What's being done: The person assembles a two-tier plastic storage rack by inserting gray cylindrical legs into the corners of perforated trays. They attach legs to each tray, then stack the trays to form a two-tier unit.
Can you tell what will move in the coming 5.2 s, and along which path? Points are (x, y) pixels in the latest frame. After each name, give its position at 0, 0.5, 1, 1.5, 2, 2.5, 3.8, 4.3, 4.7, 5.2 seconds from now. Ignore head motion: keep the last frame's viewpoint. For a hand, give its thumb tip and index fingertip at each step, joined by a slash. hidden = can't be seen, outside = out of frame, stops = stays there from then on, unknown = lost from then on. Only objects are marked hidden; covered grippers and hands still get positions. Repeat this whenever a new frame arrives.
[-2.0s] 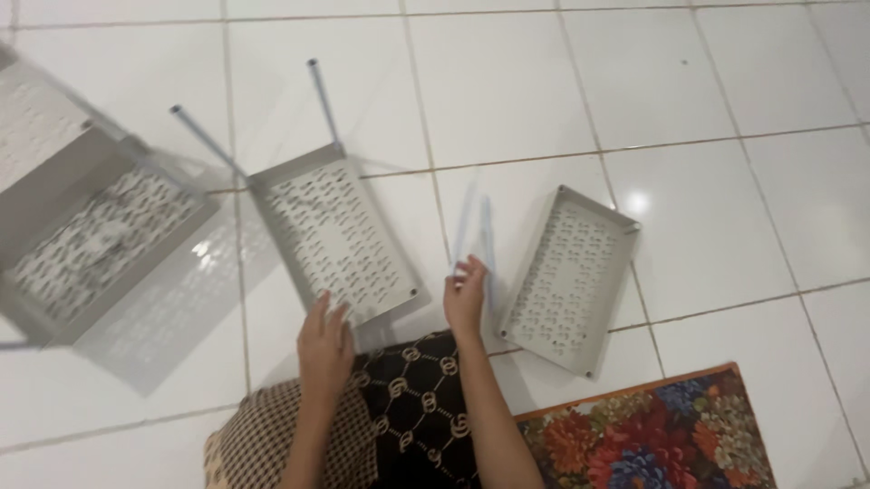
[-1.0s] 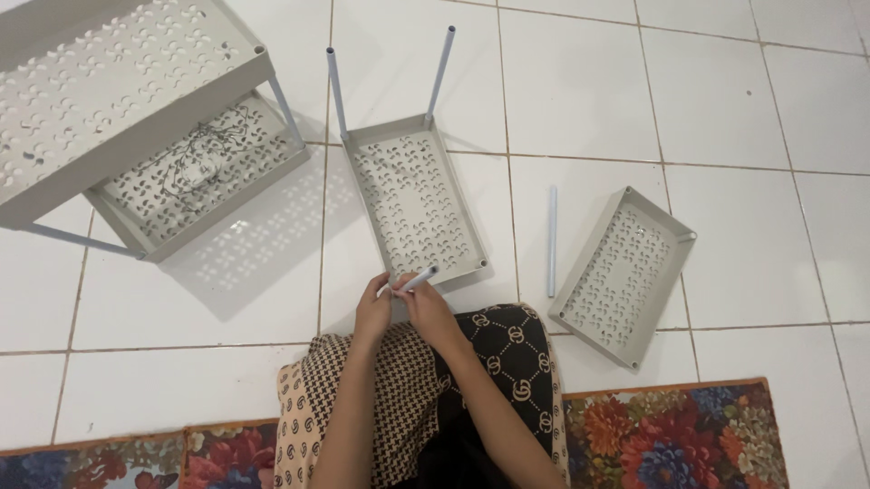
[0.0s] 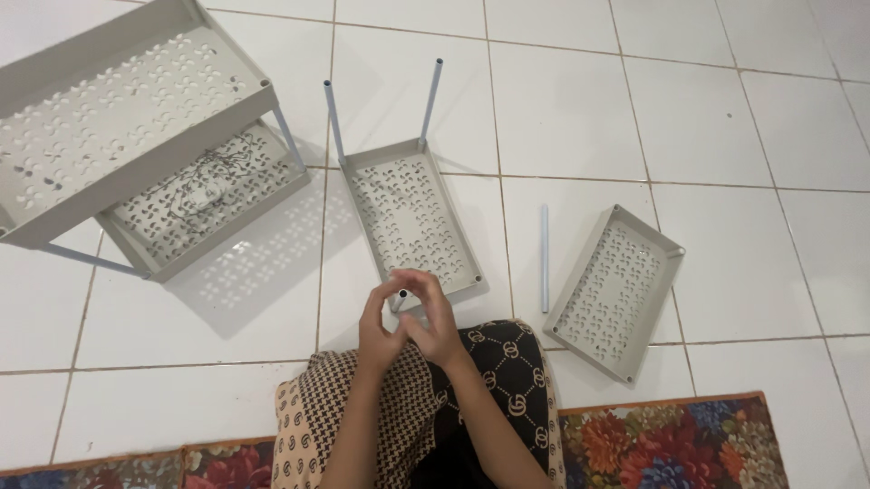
gray perforated tray with legs: (411, 224) (411, 224) (411, 224) (411, 224) (411, 224) (395, 238) (375, 236) (375, 237) (378, 231) (383, 231)
gray cylindrical leg: (400, 299) (399, 314) (389, 300) (334, 314) stops
gray cylindrical leg: (545, 258) (545, 258) (545, 258) (545, 258) (544, 241) (504, 272) (453, 283) (459, 278) (447, 299) (447, 294)
left hand: (410, 312)/(400, 282) (391, 290)/(392, 299) (403, 297)/(392, 289) (497, 295)/(489, 282) (497, 284)/(491, 262) (422, 322)/(437, 302) (426, 306)/(419, 299) (428, 311)/(423, 301) (425, 307)/(425, 299) (427, 310)/(425, 311)
right hand: (407, 317)/(405, 276) (374, 298)/(396, 314) (368, 298)/(382, 298) (515, 274)/(515, 266) (524, 279)/(532, 261) (472, 280)/(472, 264) (432, 292)/(426, 296) (443, 287)/(439, 292) (428, 288)/(433, 309) (428, 285)/(430, 304)

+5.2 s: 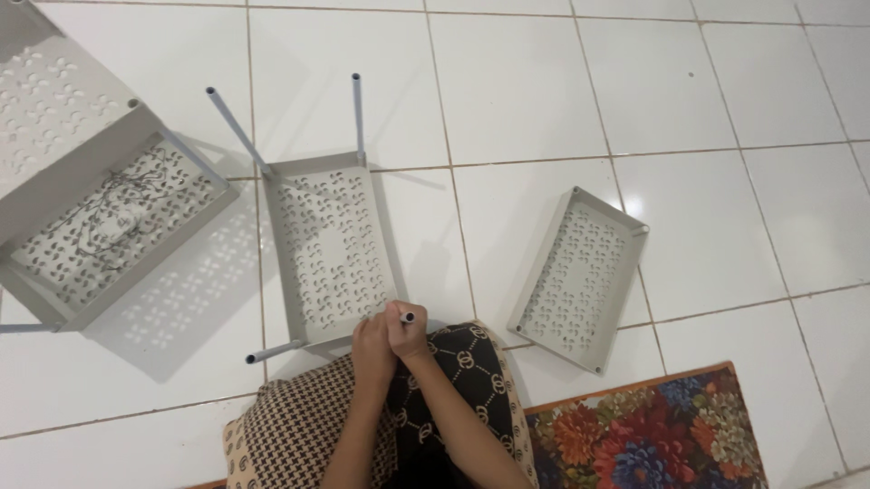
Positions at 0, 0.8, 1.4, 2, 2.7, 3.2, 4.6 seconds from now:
gray perforated tray: (579, 278) (587, 267) (584, 261) (380, 169) (300, 160) (310, 157) (316, 172)
left hand: (392, 327)/(390, 327) (540, 311)/(515, 286) (532, 305)/(523, 282) (301, 305)/(278, 262) (219, 281)/(207, 246) (232, 275)/(222, 242) (238, 306)/(225, 264)
right hand: (388, 302)/(393, 321) (594, 338)/(623, 333) (602, 341)/(604, 327) (476, 281)/(483, 251) (402, 242)/(408, 218) (408, 245)/(410, 219) (427, 280)/(413, 266)

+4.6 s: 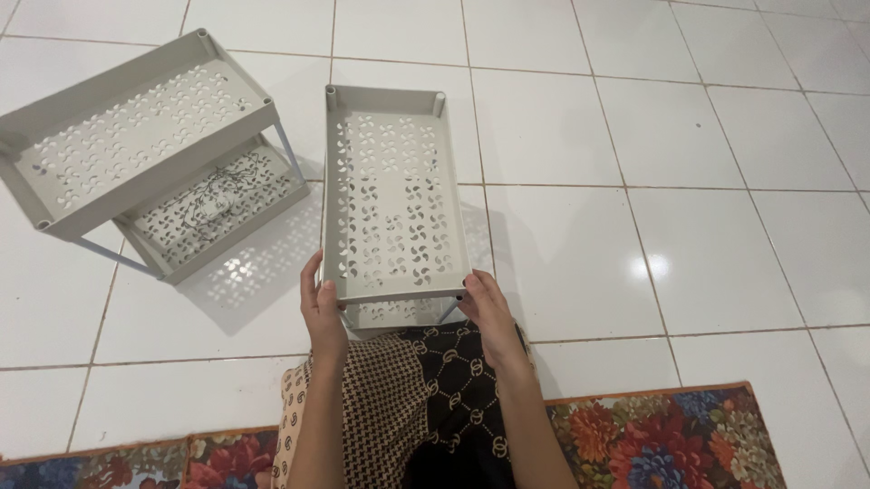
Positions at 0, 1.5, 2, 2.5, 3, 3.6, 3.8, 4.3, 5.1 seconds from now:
gray perforated tray: (394, 194) (399, 197) (398, 197) (406, 198) stops
left hand: (330, 285)/(322, 256) (314, 307)/(345, 303) (302, 316)/(338, 293) (307, 313)/(350, 306) (338, 298)/(340, 283) (333, 300)/(336, 283) (337, 300)/(336, 284) (336, 301)/(336, 284) (356, 325)/(321, 318)
right hand: (474, 278)/(461, 273) (454, 288)/(462, 273) (465, 291)/(469, 275) (460, 295)/(468, 278) (459, 294)/(468, 279) (466, 297)/(473, 285) (469, 298)/(469, 286) (474, 307)/(464, 297) (472, 298)/(461, 292)

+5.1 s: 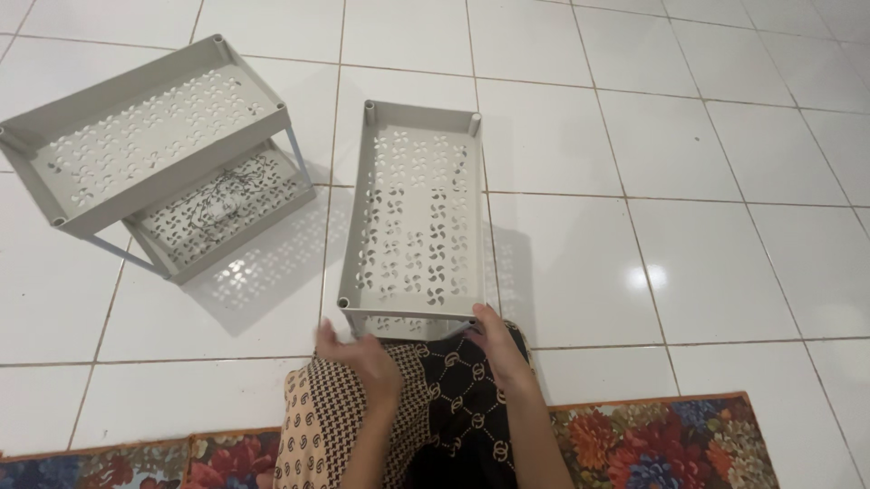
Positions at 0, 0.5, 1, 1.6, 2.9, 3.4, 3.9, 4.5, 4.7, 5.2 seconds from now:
gray perforated tray: (415, 212) (409, 218) (412, 215) (421, 239) (394, 250) (389, 263) (408, 250) (426, 251) (427, 256) (431, 275)
left hand: (363, 332)/(328, 323) (455, 329)/(456, 315) (462, 320)/(456, 306) (342, 312)/(346, 308) (447, 354)/(446, 337) (444, 369)/(443, 352) (432, 354)/(395, 321) (415, 360)/(393, 348) (434, 370)/(425, 349) (448, 400)/(427, 369)
right hand: (480, 307)/(467, 300) (473, 313)/(462, 296) (486, 315)/(463, 303) (518, 282)/(555, 261) (464, 354)/(464, 331) (461, 368)/(469, 335) (538, 281)/(523, 266) (462, 359)/(429, 349) (455, 366)/(427, 357) (459, 398)/(439, 364)

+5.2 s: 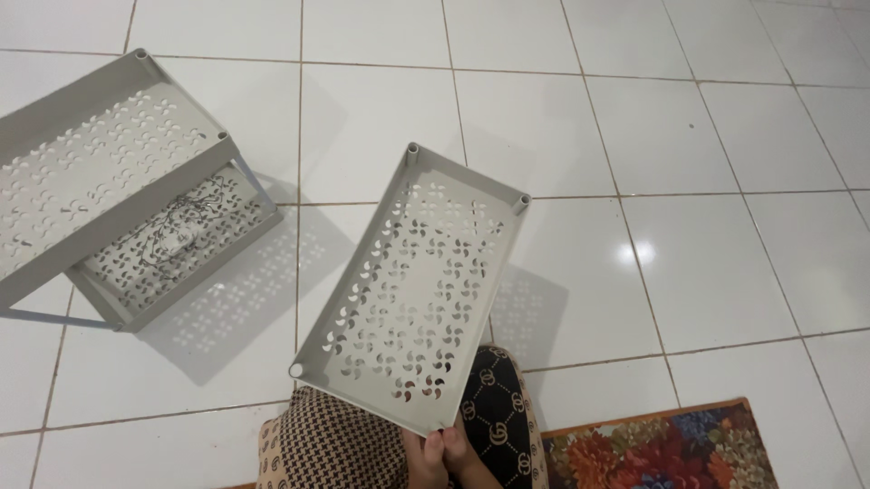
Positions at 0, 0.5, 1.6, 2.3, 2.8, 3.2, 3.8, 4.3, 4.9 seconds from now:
gray perforated tray: (415, 287) (413, 270) (392, 278) (387, 276) (375, 264) (397, 251) (381, 265) (386, 262) (411, 268)
left hand: (440, 428)/(416, 391) (420, 412)/(376, 384) (304, 361)/(321, 353) (325, 333)/(316, 330) (320, 321)/(308, 314) (377, 310)/(373, 310) (439, 396)/(431, 389) (444, 415)/(433, 406) (374, 390)/(373, 400)
right hand: (452, 425)/(428, 382) (443, 399)/(442, 359) (354, 443)/(361, 397) (369, 432)/(377, 419) (360, 412)/(364, 401) (506, 377)/(484, 346) (452, 394)/(440, 382) (460, 415)/(442, 392) (459, 374)/(450, 328)

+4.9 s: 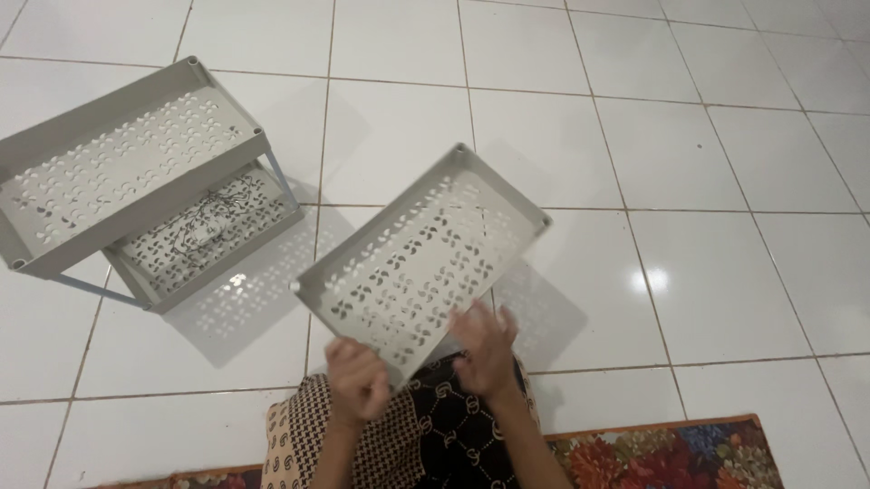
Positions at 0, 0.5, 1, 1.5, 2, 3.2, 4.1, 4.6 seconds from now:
gray perforated tray with legs: (412, 296) (408, 312) (392, 300) (387, 292) (387, 292) (387, 292) (387, 292) (417, 304)
gray perforated tray: (420, 264) (408, 262) (393, 260) (392, 265) (399, 287) (381, 268) (389, 260) (421, 276)
left hand: (380, 368)/(379, 379) (397, 337)/(379, 321) (404, 330)/(415, 320) (454, 403)/(453, 375) (492, 376)/(473, 376) (438, 397)/(430, 376) (429, 396)/(420, 380) (331, 343)/(349, 355)
right hand: (457, 356)/(451, 317) (451, 315)/(464, 300) (496, 329)/(490, 305) (472, 385)/(463, 373) (429, 387)/(454, 379) (447, 381)/(433, 365) (443, 374)/(429, 369) (498, 305)/(506, 282)

